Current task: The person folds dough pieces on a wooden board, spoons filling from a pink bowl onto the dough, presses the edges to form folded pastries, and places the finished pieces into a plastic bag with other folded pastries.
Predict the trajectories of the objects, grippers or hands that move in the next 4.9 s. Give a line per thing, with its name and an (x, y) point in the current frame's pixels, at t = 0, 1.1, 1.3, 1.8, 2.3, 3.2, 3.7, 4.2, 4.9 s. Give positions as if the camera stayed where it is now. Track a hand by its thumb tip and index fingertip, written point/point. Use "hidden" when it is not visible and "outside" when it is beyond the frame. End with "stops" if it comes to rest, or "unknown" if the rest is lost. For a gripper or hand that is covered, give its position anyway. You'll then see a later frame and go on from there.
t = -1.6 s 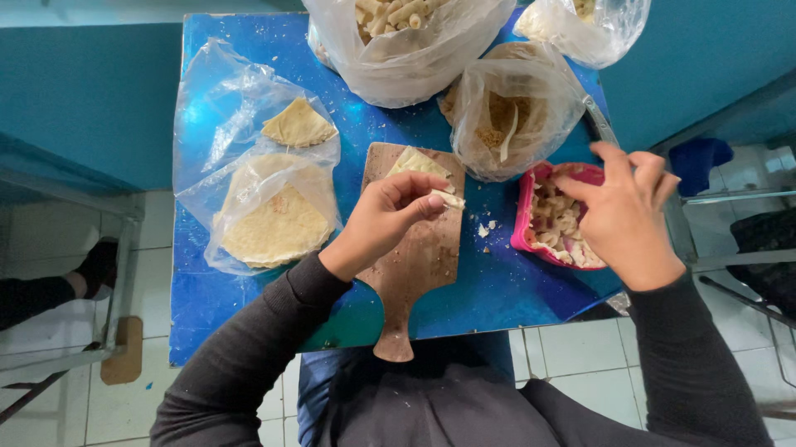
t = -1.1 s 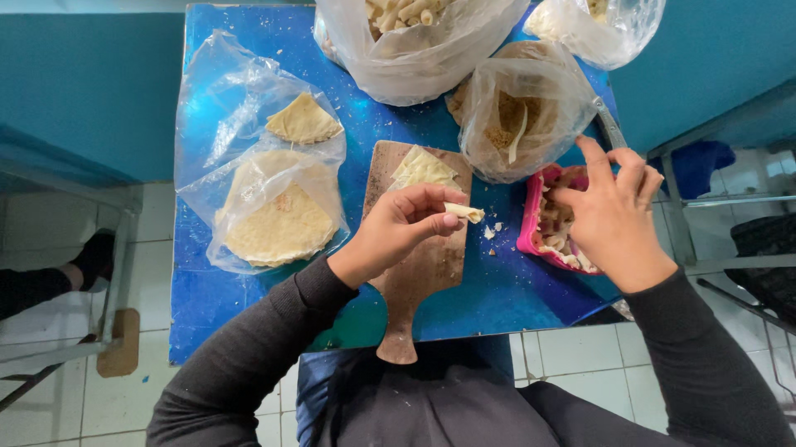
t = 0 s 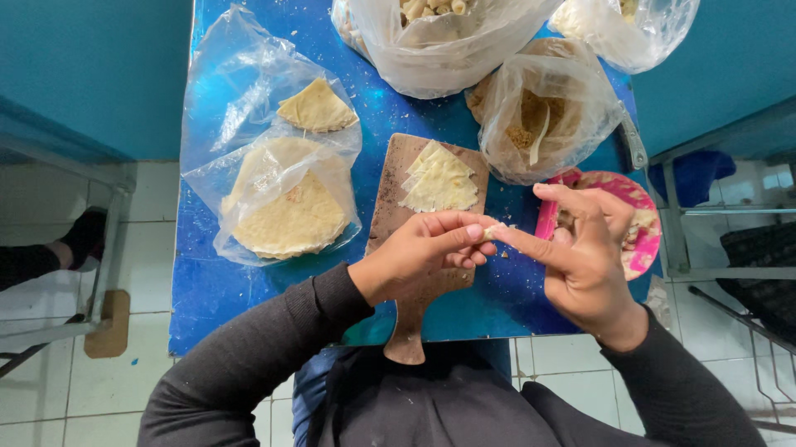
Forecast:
small rolled pastry: (489, 231) (489, 228) (489, 224) (462, 12) (462, 20) (463, 30) stops
white plastic spoon: (539, 134) (539, 134) (539, 134) (539, 134) (539, 134) (555, 111) (573, 120) (473, 181) (520, 158)
left hand: (474, 229)/(496, 227) (472, 227)/(494, 222) (471, 220)/(493, 214) (452, 29)/outside unknown
right hand: (552, 246)/(500, 225) (558, 244)/(516, 226) (557, 238)/(512, 217) (475, 205)/(439, 170) (468, 202)/(444, 184) (582, 104)/(576, 103) (620, 115)/(606, 115) (513, 192)/(502, 179) (542, 179)/(535, 151)

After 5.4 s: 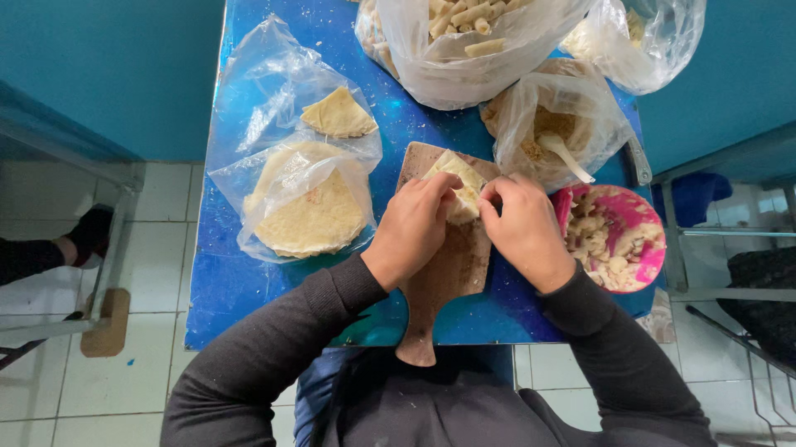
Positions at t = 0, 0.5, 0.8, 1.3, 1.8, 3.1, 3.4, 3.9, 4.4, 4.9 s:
triangular dough wrapper: (463, 199) (461, 199) (459, 205) (454, 199) (455, 188) (450, 195) (451, 195) (449, 191) (452, 190) (447, 182)
left hand: (444, 201)/(457, 184) (444, 207)/(457, 186) (443, 210)/(456, 199) (439, 217)/(449, 199) (444, 188)/(442, 185) (438, 205)/(442, 205) (436, 209)/(443, 207) (438, 196)/(439, 189) (440, 196)/(442, 197) (430, 185)/(436, 180)
right hand: (481, 200)/(487, 199) (479, 199)/(480, 192) (476, 204)/(469, 193) (464, 198)/(466, 194) (464, 192)/(466, 191) (464, 209)/(458, 203) (463, 206)/(458, 204) (460, 203)/(455, 199) (462, 200)/(460, 196) (466, 200)/(457, 189)

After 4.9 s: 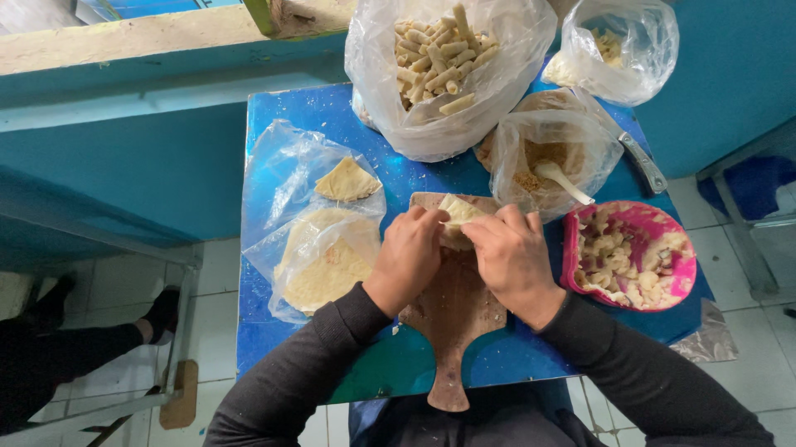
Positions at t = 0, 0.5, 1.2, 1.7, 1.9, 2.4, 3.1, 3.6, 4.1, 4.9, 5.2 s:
white plastic spoon: (562, 180) (562, 180) (562, 180) (553, 158) (559, 152) (572, 161) (467, 282) (558, 181) (564, 154) (466, 285) (538, 203)
triangular dough wrapper: (454, 223) (465, 199) hidden hidden hidden hidden hidden hidden hidden hidden hidden
triangular dough wrapper: (459, 210) (459, 210) (469, 226) (492, 242) (474, 269) (461, 278) (452, 276) stops
left hand: (438, 229)/(443, 224) (434, 221)/(428, 217) (446, 223)/(448, 212) (477, 231)/(471, 220) (451, 261)/(446, 249) (444, 286)/(432, 249) (428, 288)/(422, 284) (432, 292)/(428, 277) (432, 292)/(428, 278) (436, 291)/(424, 270) (433, 289)/(427, 268)
right hand: (473, 238)/(463, 230) (469, 203)/(471, 195) (545, 190)/(566, 152) (559, 168)/(556, 153) (568, 145)/(568, 140) (616, 146)/(606, 149) (511, 306)/(493, 293) (586, 192)/(580, 193) (596, 139)/(588, 140) (515, 302)/(487, 293) (570, 234)/(563, 231)

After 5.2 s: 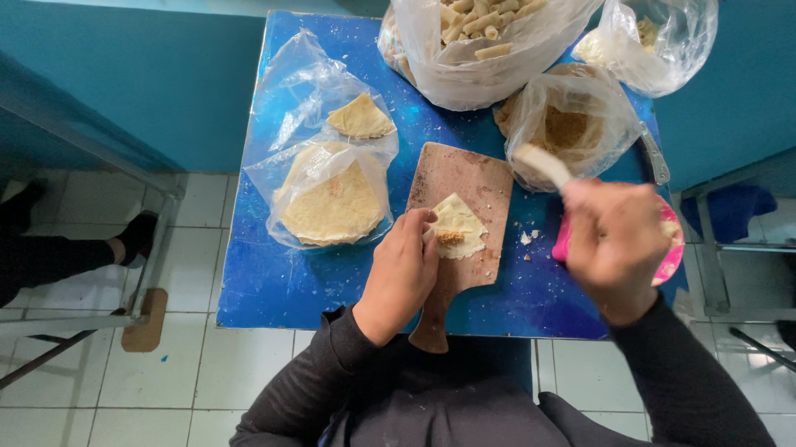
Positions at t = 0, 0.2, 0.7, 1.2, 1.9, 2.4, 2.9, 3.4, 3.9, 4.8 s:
white plastic spoon: (551, 169) (580, 136) (580, 143) stops
triangular dough wrapper: (456, 227) (458, 228) (460, 229) (454, 228) (453, 218) (452, 214) (452, 213) (452, 211) (454, 206) (503, 16)
left hand: (432, 238)/(430, 215) (437, 234)/(439, 211) (446, 236)/(451, 217) (441, 245)/(452, 228) (447, 251)/(444, 239) (440, 237)/(444, 230) (439, 228)/(442, 224) (430, 230)/(443, 221) (438, 220)/(442, 213) (436, 221)/(429, 214)
right hand: (578, 202)/(572, 197) (595, 149)/(595, 137) (476, 246)/(485, 243) (477, 242)/(478, 231) (464, 243)/(467, 236) (464, 240)/(460, 226) (461, 230)/(463, 223) (460, 224)/(462, 219) (460, 221)/(458, 209) (523, 34)/(516, 46)

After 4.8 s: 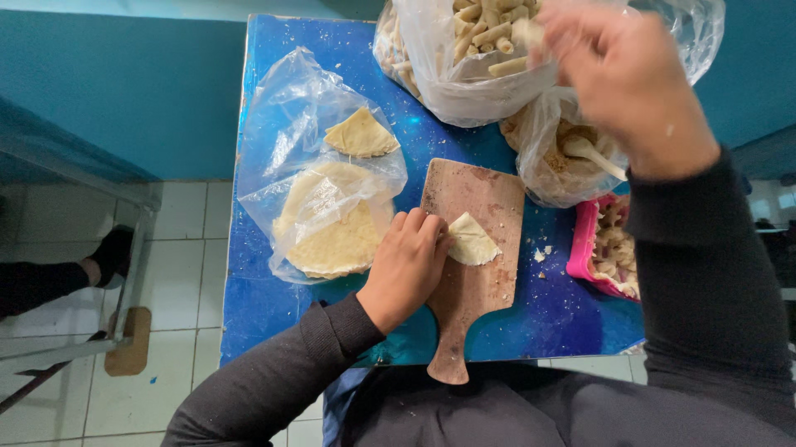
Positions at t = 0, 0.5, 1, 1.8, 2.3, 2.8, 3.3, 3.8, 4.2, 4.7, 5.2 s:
white plastic spoon: (592, 155) (592, 155) (593, 143) (587, 141) (572, 190) (484, 248) (602, 142) (597, 147) stops
left hand: (448, 242)/(440, 235) (451, 241)/(448, 237) (454, 243)/(456, 235) (450, 241)/(449, 236) (453, 242)/(451, 230) (452, 243)/(450, 223) (461, 247)/(465, 222) (458, 247)/(467, 220) (456, 249)/(468, 227) (453, 254)/(463, 242) (458, 244)/(457, 240)
right hand: (552, 54)/(539, 64) (594, 169)/(619, 148) (600, 148)/(595, 136) (604, 132)/(606, 135) (602, 187)/(592, 188) (523, 277)/(503, 248) (606, 161)/(621, 152) (489, 250)/(496, 246) (488, 241)/(491, 229) (484, 261)/(476, 244) (477, 245)/(482, 242)

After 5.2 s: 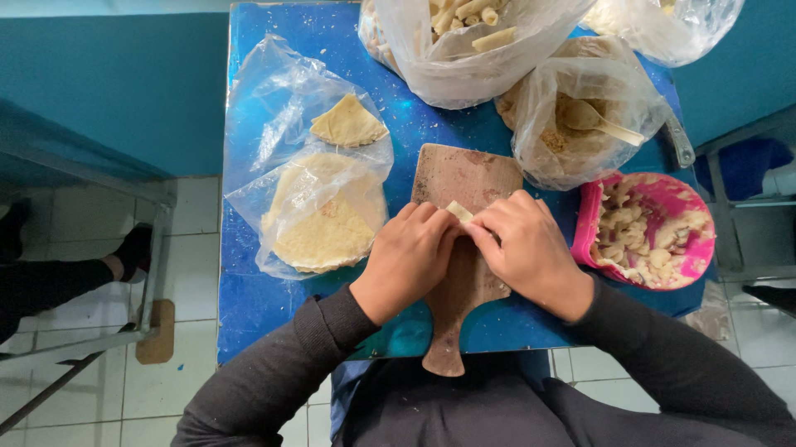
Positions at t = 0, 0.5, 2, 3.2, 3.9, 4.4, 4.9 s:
triangular dough wrapper: (461, 217) (459, 213) (461, 210) (475, 198) hidden hidden hidden
stack of triangular dough wrappers: (348, 123) (348, 123) (348, 123) (358, 124) (359, 122) (282, 35) (436, 157)
left hand: (452, 232)/(450, 228) (450, 236)/(453, 226) (446, 220)/(449, 214) (349, 130)/(321, 115) (336, 119)/(335, 109) (256, 30)/(243, 19) (415, 153)/(431, 139)
right hand: (472, 233)/(477, 230) (473, 235)/(469, 226) (470, 216)/(462, 207) (492, 190)/(481, 186) (470, 165)/(472, 115) (452, 201)/(445, 169) (455, 219)/(455, 207)

